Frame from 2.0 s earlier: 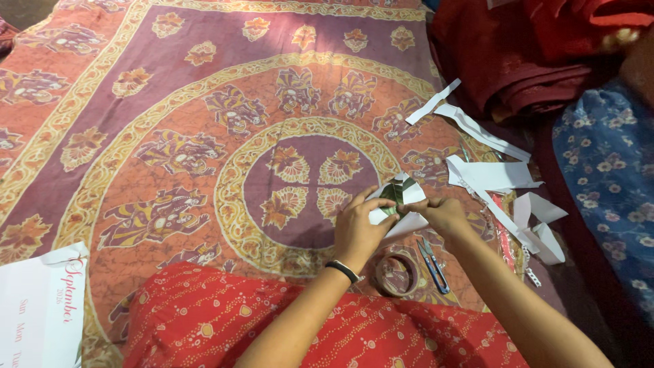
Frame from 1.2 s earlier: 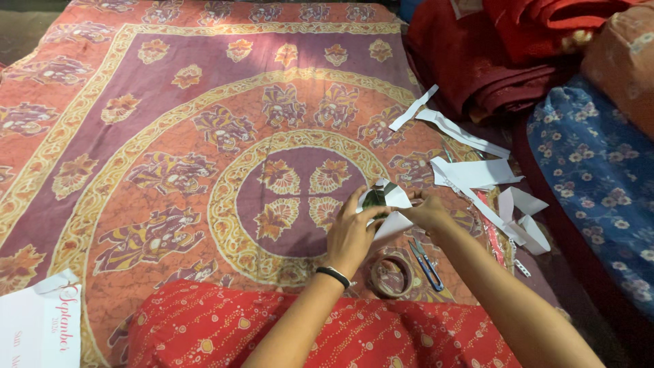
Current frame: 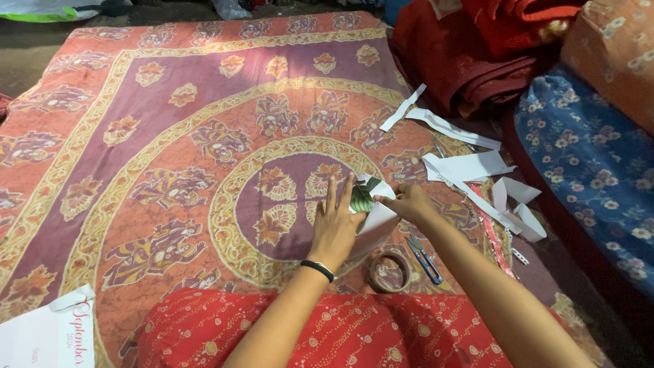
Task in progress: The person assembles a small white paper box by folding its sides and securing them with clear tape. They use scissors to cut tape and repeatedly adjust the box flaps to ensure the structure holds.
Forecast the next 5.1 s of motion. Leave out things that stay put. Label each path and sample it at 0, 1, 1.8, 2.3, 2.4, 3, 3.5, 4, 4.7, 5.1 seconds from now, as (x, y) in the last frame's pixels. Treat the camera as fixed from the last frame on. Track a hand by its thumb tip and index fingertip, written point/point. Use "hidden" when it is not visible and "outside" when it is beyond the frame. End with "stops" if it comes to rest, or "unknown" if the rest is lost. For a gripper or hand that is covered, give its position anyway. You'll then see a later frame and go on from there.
white paper box with green leaf print: (372, 212) (374, 217) (371, 218) (369, 218) (371, 217) (353, 213) (356, 223) stops
roll of clear tape: (389, 271) (389, 271) (389, 271) (389, 271) (389, 271) (391, 262) (403, 239) (393, 259) (355, 251) (355, 260)
left hand: (357, 220)/(362, 221) (354, 210)/(367, 199) (349, 216)/(352, 217) (335, 205)/(320, 181) (344, 207)/(325, 184) (369, 229)/(312, 181) (398, 280)/(375, 227) (407, 297)/(410, 270) (396, 288)/(369, 277) (379, 261)/(385, 258)
right hand: (375, 199)/(390, 201) (381, 196)/(400, 206) (383, 200)/(396, 207) (412, 213)/(414, 192) (410, 230)/(415, 206) (405, 258)/(415, 251) (419, 246)/(417, 243) (416, 278)/(414, 215) (393, 254)/(399, 247) (402, 289)/(394, 285)

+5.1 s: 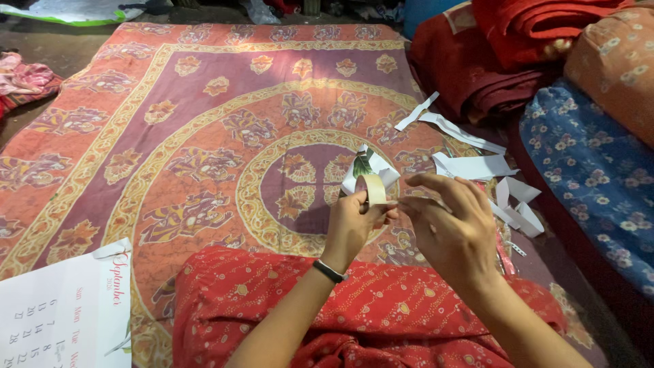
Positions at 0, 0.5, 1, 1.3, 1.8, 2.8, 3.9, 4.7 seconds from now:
roll of clear tape: (371, 194) (421, 247) (415, 232) (398, 216) (386, 241) (397, 241) (395, 228) (439, 231)
blue-handled snip scissors: (432, 241) (432, 241) (432, 241) (432, 241) (419, 235) (478, 204) (455, 207) (426, 235)
left hand: (389, 201)/(393, 204) (411, 207)/(395, 172) (431, 180)/(441, 176) (425, 171)/(428, 167) (425, 196)/(418, 168) (430, 200)/(430, 174) (416, 194)/(407, 149) (383, 197)/(388, 181)
right hand: (409, 202)/(404, 197) (445, 189)/(439, 178) (450, 181)/(447, 167) (452, 171)/(472, 133) (418, 243)/(428, 236) (457, 203)/(452, 218) (438, 212)/(444, 214) (421, 185)/(418, 180)

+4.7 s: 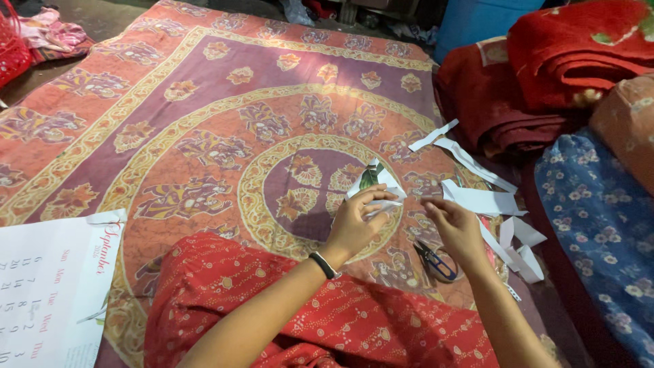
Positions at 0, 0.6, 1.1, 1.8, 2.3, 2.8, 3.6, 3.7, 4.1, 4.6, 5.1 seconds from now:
white paper box with green leaf print: (376, 189) (375, 188) (382, 192) (381, 203) (381, 204) (381, 201) (381, 197) (381, 198) (382, 201) (382, 205) (383, 208)
left hand: (386, 215)/(394, 200) (365, 202)/(362, 174) (377, 180)/(372, 177) (381, 185)/(381, 178) (379, 187)/(380, 182) (377, 185)/(380, 177) (378, 181)/(381, 172) (376, 186)/(382, 176) (375, 191)/(383, 177) (379, 195)/(380, 179) (382, 203)/(382, 180)
right hand: (426, 210)/(424, 204) (427, 170)/(424, 167) (408, 170)/(409, 160) (399, 195)/(396, 191) (392, 196)/(391, 190) (390, 189)/(392, 186) (388, 186)/(390, 183) (387, 186)/(391, 183) (385, 191)/(394, 183) (390, 195)/(393, 186) (391, 197)/(389, 191)

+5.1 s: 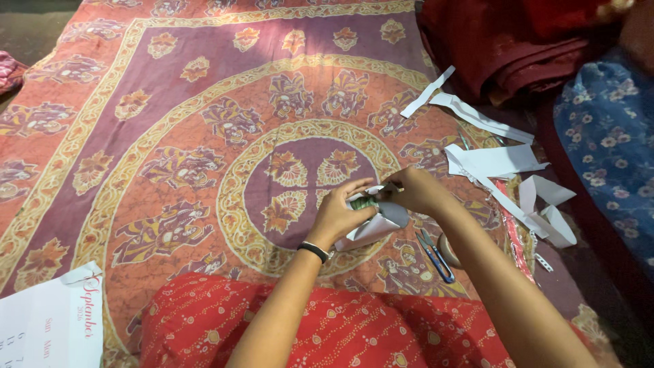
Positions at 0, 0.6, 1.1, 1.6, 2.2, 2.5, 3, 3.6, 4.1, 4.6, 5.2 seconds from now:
roll of clear tape: (449, 250) (449, 250) (449, 250) (449, 250) (449, 250) (449, 250) (449, 250) (449, 250) (460, 247) (472, 244) (465, 250)
blue-handled snip scissors: (436, 257) (436, 257) (436, 257) (436, 257) (436, 257) (436, 257) (436, 257) (436, 257) (441, 257) (433, 237) (454, 277)
left hand: (374, 211)/(370, 181) (376, 216)/(379, 188) (374, 193)/(371, 186) (370, 204)/(373, 174) (370, 201)/(364, 166) (369, 202)/(365, 168) (370, 203)/(367, 172) (371, 199)/(369, 185) (322, 185)/(322, 169) (434, 258)/(447, 248) (396, 259)/(390, 219)
right hand: (386, 196)/(382, 187) (394, 198)/(395, 189) (376, 205)/(382, 194) (383, 210)/(382, 199) (381, 198)/(382, 201) (379, 198)/(384, 197) (375, 206)/(378, 193) (383, 203)/(385, 186) (434, 244)/(446, 231) (428, 243)/(442, 235) (454, 273)/(454, 264)

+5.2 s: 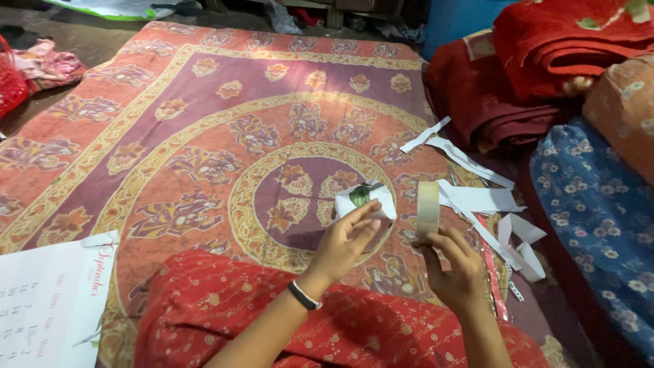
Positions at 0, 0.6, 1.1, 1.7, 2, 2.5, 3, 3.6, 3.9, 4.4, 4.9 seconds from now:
roll of clear tape: (427, 210) (351, 244) (336, 246) (326, 258) (307, 263) (331, 274) (339, 282) (341, 277) (342, 272) (411, 234) (416, 243)
blue-handled snip scissors: (421, 244) (365, 274) (350, 270) (345, 274) (375, 296) (408, 245) (391, 236) (382, 230) (385, 221) (434, 240) (421, 262)
left hand: (379, 224)/(377, 201) (335, 210)/(355, 201) (335, 209)/(339, 204) (330, 189)/(341, 185) (321, 184)/(337, 175) (347, 203)/(356, 211) (362, 207)/(371, 216) (345, 179)/(374, 200) (342, 175)/(378, 189) (362, 164)/(384, 158) (337, 176)/(365, 187)
right hand: (422, 245)/(422, 235) (370, 277)/(359, 268) (351, 275)/(348, 263) (344, 271)/(340, 262) (384, 294)/(374, 290) (400, 239)/(388, 239) (387, 237)/(388, 254) (373, 230)/(388, 251) (382, 218)/(396, 243) (405, 252)/(420, 239) (416, 218)/(422, 207)

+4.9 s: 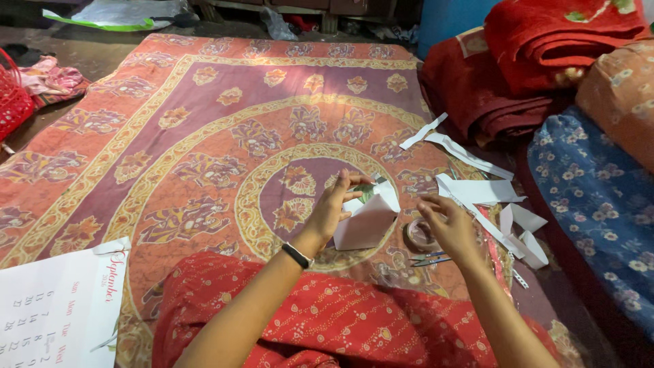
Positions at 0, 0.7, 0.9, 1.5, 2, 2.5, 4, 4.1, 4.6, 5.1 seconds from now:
white paper box with green leaf print: (368, 216) (368, 216) (368, 216) (367, 204) (364, 206) (367, 207) (371, 201) (371, 201) (369, 205) (367, 200)
left hand: (343, 171)/(369, 182) (372, 216)/(378, 209) (380, 235)/(388, 218) (366, 216)/(364, 185) (361, 210)/(362, 198) (363, 205)/(363, 191) (370, 188)/(364, 183) (369, 189)/(364, 183) (369, 184)/(365, 186) (359, 199)/(350, 169)
right hand: (420, 210)/(424, 199) (398, 221)/(393, 221) (407, 228)/(409, 239) (406, 202)/(423, 166) (377, 209)/(400, 164) (378, 201)/(407, 163) (385, 194)/(432, 179) (385, 194)/(431, 177) (379, 187)/(427, 176) (378, 186)/(420, 173)

